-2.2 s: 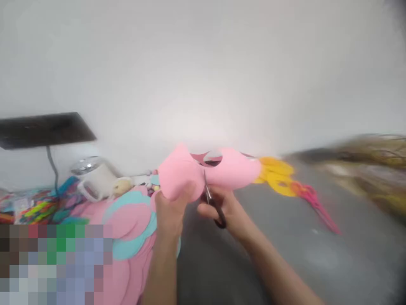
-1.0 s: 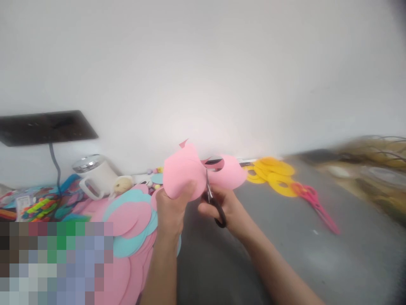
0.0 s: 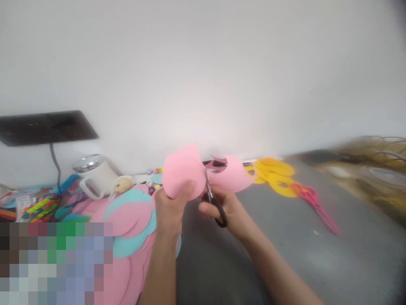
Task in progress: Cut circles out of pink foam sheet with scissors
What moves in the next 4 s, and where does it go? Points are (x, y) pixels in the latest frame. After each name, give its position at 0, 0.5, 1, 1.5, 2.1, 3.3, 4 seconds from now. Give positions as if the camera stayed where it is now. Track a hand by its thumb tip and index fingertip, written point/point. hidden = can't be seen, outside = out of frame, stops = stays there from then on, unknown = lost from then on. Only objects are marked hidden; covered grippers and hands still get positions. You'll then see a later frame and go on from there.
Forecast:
left hand: (195, 186)/(189, 187) (193, 184)/(187, 189) (196, 187)/(186, 196) (194, 186)/(185, 199) (194, 184)/(187, 200) (193, 185)/(184, 206) (199, 185)/(193, 202)
right hand: (197, 208)/(203, 204) (196, 208)/(204, 206) (198, 204)/(200, 201) (196, 206)/(203, 204) (194, 209)/(198, 207) (195, 207)/(199, 207) (197, 208)/(196, 199)

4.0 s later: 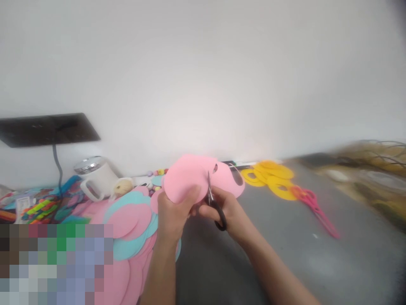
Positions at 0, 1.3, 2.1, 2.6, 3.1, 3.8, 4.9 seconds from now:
left hand: (200, 187)/(193, 204) (198, 188)/(192, 209) (195, 186)/(189, 206) (199, 188)/(192, 207) (195, 188)/(190, 210) (197, 190)/(190, 214) (196, 190)/(189, 210)

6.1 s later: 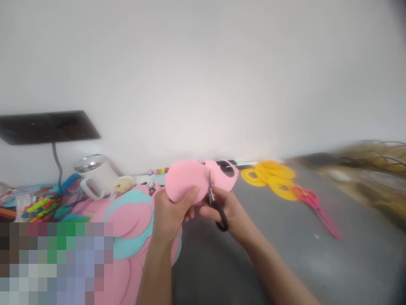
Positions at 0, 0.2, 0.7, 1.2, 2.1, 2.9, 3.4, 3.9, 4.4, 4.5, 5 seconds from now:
black-handled scissors: (213, 202) (213, 202) (213, 201) (215, 200) (216, 198) (215, 199) (216, 198) (216, 198) (217, 195) (217, 195) (220, 191)
pink foam sheet: (218, 177) (218, 177) (218, 177) (218, 177) (218, 177) (218, 177) (218, 177) (218, 177) (218, 177) (218, 177) (192, 185)
pink foam circle: (187, 182) (187, 181) (186, 180) (189, 180) (191, 179) (188, 176) (191, 178) (190, 177) (164, 166) (133, 175) (121, 217)
left hand: (197, 189)/(190, 210) (197, 190)/(191, 210) (195, 189)/(190, 207) (197, 190)/(190, 209) (198, 190)/(190, 208) (192, 184)/(188, 198) (193, 187)/(186, 202) (191, 186)/(187, 198) (170, 176)/(169, 187) (148, 183)/(146, 190) (150, 195)/(148, 195)
right hand: (201, 213)/(196, 201) (200, 210)/(198, 204) (198, 210)/(202, 206) (201, 207)/(202, 200) (199, 204)/(202, 200) (199, 204)/(204, 205) (200, 206)/(204, 200) (199, 205)/(204, 201) (201, 200)/(205, 200) (202, 200)/(205, 199) (205, 193)/(208, 192)

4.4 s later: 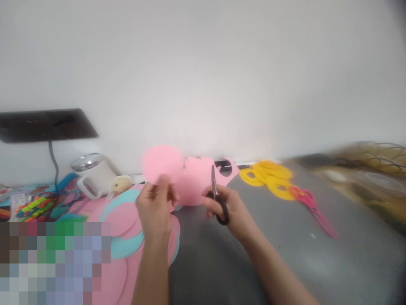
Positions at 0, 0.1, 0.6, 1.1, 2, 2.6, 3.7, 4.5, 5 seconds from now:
black-handled scissors: (216, 195) (216, 194) (218, 190) (222, 187) (210, 201) (210, 202) (212, 200) stops
pink foam sheet: (197, 180) (197, 180) (191, 185) (195, 181) (185, 176) (182, 177) (184, 178) stops
pink foam circle: (162, 165) (131, 174) (119, 217) stops
left hand: (168, 176)/(167, 187) (146, 182)/(145, 189) (148, 195)/(146, 195) (157, 184)/(158, 188) (188, 179)/(182, 170) (190, 184)/(176, 167) (194, 185)/(180, 168) (195, 185)/(182, 168) (196, 189)/(185, 169)
right hand: (199, 199)/(204, 199) (200, 199)/(204, 198) (204, 192)/(206, 192) (208, 188)/(211, 197) (196, 216)/(204, 207) (197, 218)/(199, 202) (198, 210)/(198, 199) stops

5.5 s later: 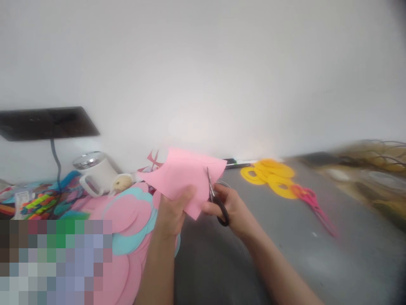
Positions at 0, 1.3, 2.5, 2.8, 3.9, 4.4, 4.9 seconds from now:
pink foam sheet: (186, 177) (186, 179) (186, 179) (187, 180) (194, 174) (198, 168) (197, 169)
left hand: (195, 185)/(184, 167) (192, 185)/(184, 168) (190, 187)/(181, 169) (192, 190)/(185, 171) (176, 180)/(187, 172) (202, 181)/(199, 183) (200, 183)/(196, 185)
right hand: (199, 209)/(200, 198) (198, 208)/(197, 195) (198, 213)/(196, 194) (199, 216)/(196, 196) (201, 200)/(203, 193) (200, 199)/(204, 191) (201, 201)/(202, 186)

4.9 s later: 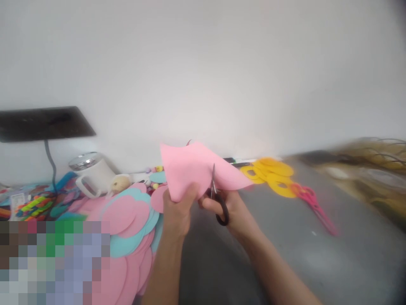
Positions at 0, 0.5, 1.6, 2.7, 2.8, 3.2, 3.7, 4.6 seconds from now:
black-handled scissors: (215, 195) (215, 195) (205, 202) (212, 194) (210, 194) (215, 193) stops
pink foam sheet: (195, 169) (196, 170) (185, 168) (191, 170) (191, 171) (199, 170) (205, 170) (203, 170)
left hand: (199, 184)/(194, 186) (199, 185)/(194, 183) (181, 174)/(187, 172) (199, 181)/(196, 186) (198, 181)/(196, 186) (198, 186)/(191, 182) (200, 188)/(191, 184) (198, 189)/(190, 186)
right hand: (200, 202)/(200, 187) (199, 201)/(203, 186) (191, 209)/(194, 208) (202, 198)/(202, 208) (200, 201)/(200, 207) (201, 199)/(202, 202) (202, 202)/(206, 199) (203, 202)/(205, 200)

